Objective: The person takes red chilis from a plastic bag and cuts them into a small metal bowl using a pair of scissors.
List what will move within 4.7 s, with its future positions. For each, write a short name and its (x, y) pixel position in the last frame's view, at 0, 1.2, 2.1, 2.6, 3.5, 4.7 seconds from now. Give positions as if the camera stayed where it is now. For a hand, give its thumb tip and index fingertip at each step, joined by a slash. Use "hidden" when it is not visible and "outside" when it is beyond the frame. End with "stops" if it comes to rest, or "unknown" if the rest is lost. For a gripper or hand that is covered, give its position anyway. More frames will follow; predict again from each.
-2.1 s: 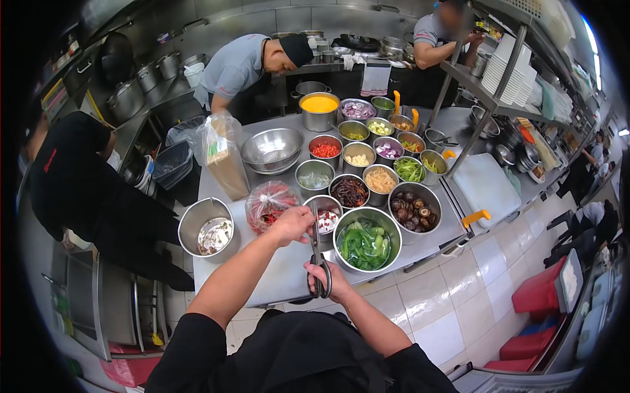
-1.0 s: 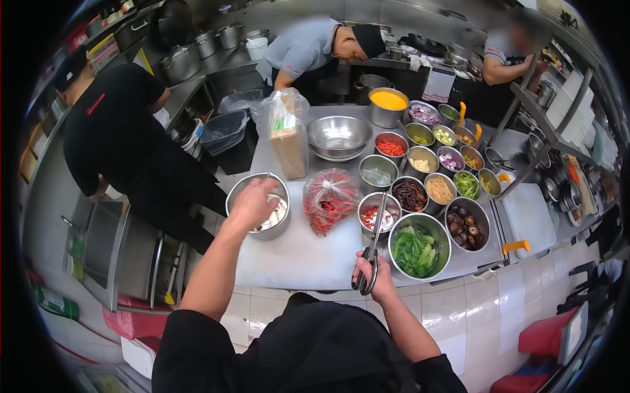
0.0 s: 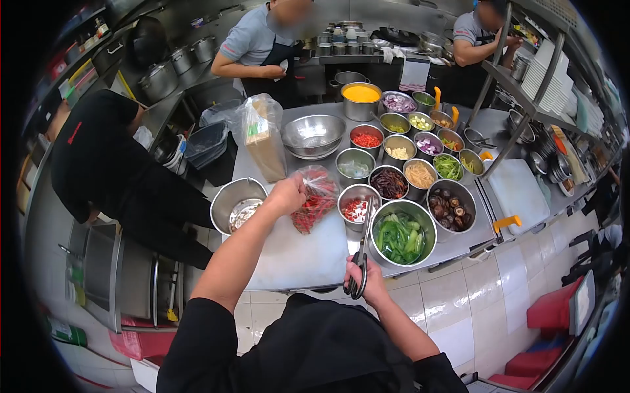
black-handled kitchen scissors: (361, 253) (364, 248) (350, 244) (356, 241) (354, 242) (354, 245)
red chili pepper: hidden (320, 186) (347, 202) (351, 204) stops
left hand: (301, 195)/(300, 192) (309, 187)/(305, 192) (338, 196)/(345, 202) (344, 198)/(351, 204) (348, 204)/(353, 208) (352, 207)/(353, 211)
right hand: (348, 264)/(348, 261) (348, 262)/(350, 255) (337, 252)/(336, 253) (347, 249)/(339, 250) (345, 251)/(339, 254) (345, 253)/(341, 257)

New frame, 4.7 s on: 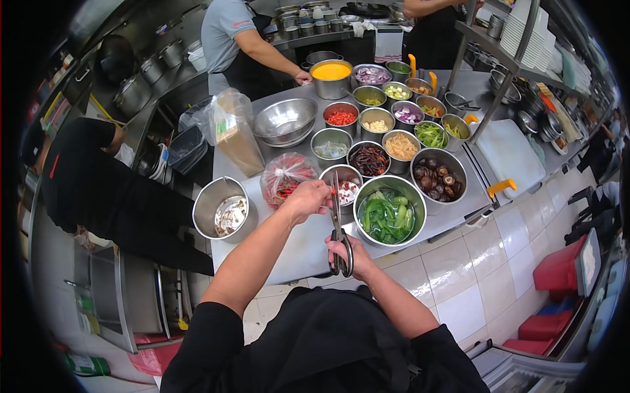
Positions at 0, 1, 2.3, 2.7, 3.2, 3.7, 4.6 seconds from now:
red chili pepper: hidden hidden hidden hidden hidden (315, 171) (329, 191)
left hand: (331, 190)/(332, 195) (336, 186)/(334, 193) (284, 192)/(286, 193) (289, 192)/(292, 189) (295, 197)/(284, 194) (304, 178)/(307, 183) (325, 187)/(326, 192)
right hand: (329, 241)/(327, 244) (331, 236)/(328, 241) (319, 251)/(322, 247) (328, 251)/(330, 249) (324, 250)/(327, 247) (330, 238)/(330, 236) (329, 238)/(326, 240)

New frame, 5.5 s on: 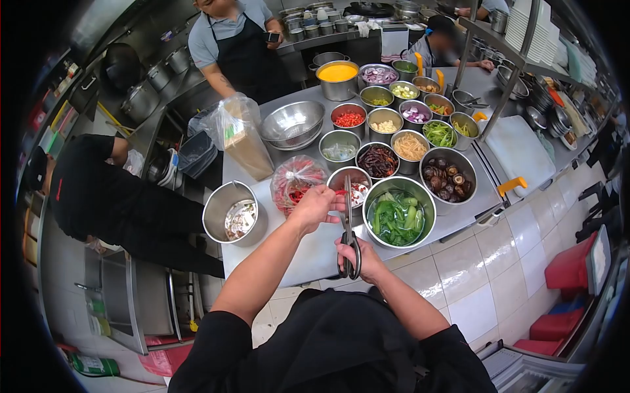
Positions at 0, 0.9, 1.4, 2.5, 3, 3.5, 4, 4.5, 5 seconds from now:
left hand: (334, 193)/(340, 195) (337, 194)/(342, 194) (338, 194)/(341, 194) (342, 194)/(342, 196) (344, 189)/(345, 193) (276, 179)/(277, 180) (299, 198)/(297, 195) (296, 185)/(296, 185) (295, 200)/(295, 201)

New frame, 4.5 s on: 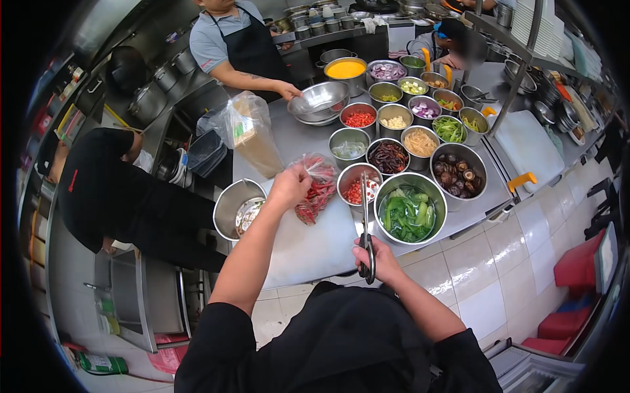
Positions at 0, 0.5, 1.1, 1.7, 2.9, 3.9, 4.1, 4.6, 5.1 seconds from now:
black-handled kitchen scissors: (366, 234) (358, 236) (360, 234) (360, 226) (360, 224) (358, 222) (358, 225) stops
red chili pepper: hidden hidden (304, 181) (345, 181) (348, 188) stops
left hand: (307, 182)/(306, 182) (306, 197)/(306, 198) (299, 190)/(298, 190) (332, 181)/(340, 183) (342, 186)/(347, 188) stops
right hand: (353, 250)/(355, 244) (348, 253)/(349, 248) (349, 251)/(350, 246) (349, 237)/(344, 235) (354, 234)/(346, 237) (351, 235)/(344, 237) (349, 238)/(345, 239) (348, 233)/(342, 238) (344, 239)/(341, 242)

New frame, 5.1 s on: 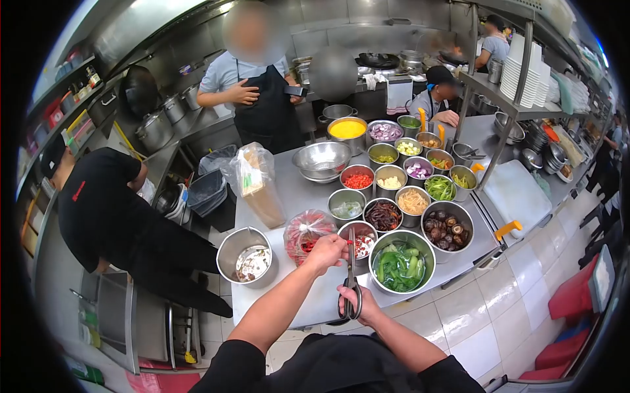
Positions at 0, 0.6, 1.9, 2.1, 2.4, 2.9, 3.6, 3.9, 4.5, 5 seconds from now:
black-handled kitchen scissors: (351, 279) (353, 277) (356, 275) (355, 277) (363, 276) (361, 274) (341, 273) (273, 269) (222, 245) (243, 247)
left hand: (345, 241)/(347, 247) (348, 241)/(349, 246) (351, 238)/(352, 246) (351, 238)/(352, 246) (333, 243)/(332, 240) (328, 239)/(327, 234) (233, 250)/(232, 243) (277, 249)/(277, 241) (332, 245)/(332, 237) (333, 242)/(330, 241)
right hand: (341, 288)/(338, 291) (344, 288)/(341, 290) (347, 285)/(345, 288) (345, 289)/(346, 291) (351, 290)/(353, 283) (347, 288)/(350, 278) (325, 292)/(331, 278) (263, 302)/(263, 280) (219, 285)/(208, 262) (237, 290)/(227, 261)

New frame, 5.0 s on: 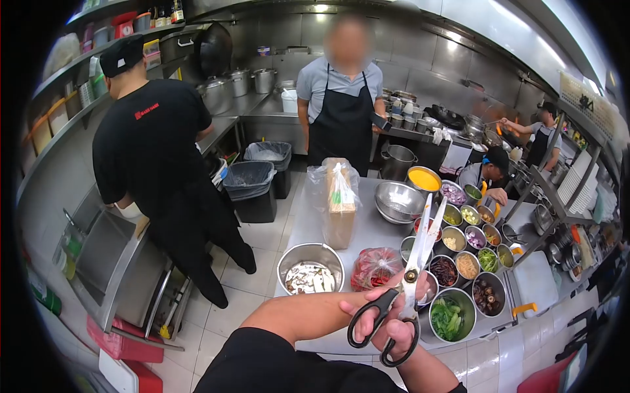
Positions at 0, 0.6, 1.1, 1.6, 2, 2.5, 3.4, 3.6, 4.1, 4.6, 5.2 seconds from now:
black-handled kitchen scissors: (408, 284) (419, 291) (485, 306) (507, 317) (508, 315) (507, 305) (505, 297) (505, 297) (505, 300) (499, 304) (484, 303)
left hand: (418, 286)/(415, 284) (423, 290)/(424, 288) (401, 288)/(405, 279) (453, 372)/(452, 352) (443, 364)/(445, 344) (443, 360)/(457, 343) unknown
right hand: (392, 326)/(369, 291) (395, 332)/(380, 298) (457, 331)/(454, 304) (494, 326)/(492, 313) (495, 325)/(491, 313) (488, 322)/(485, 309) (490, 310)/(487, 300) (488, 310)/(486, 299) (488, 312)/(486, 300) (477, 323)/(480, 309) (463, 324)/(465, 309)

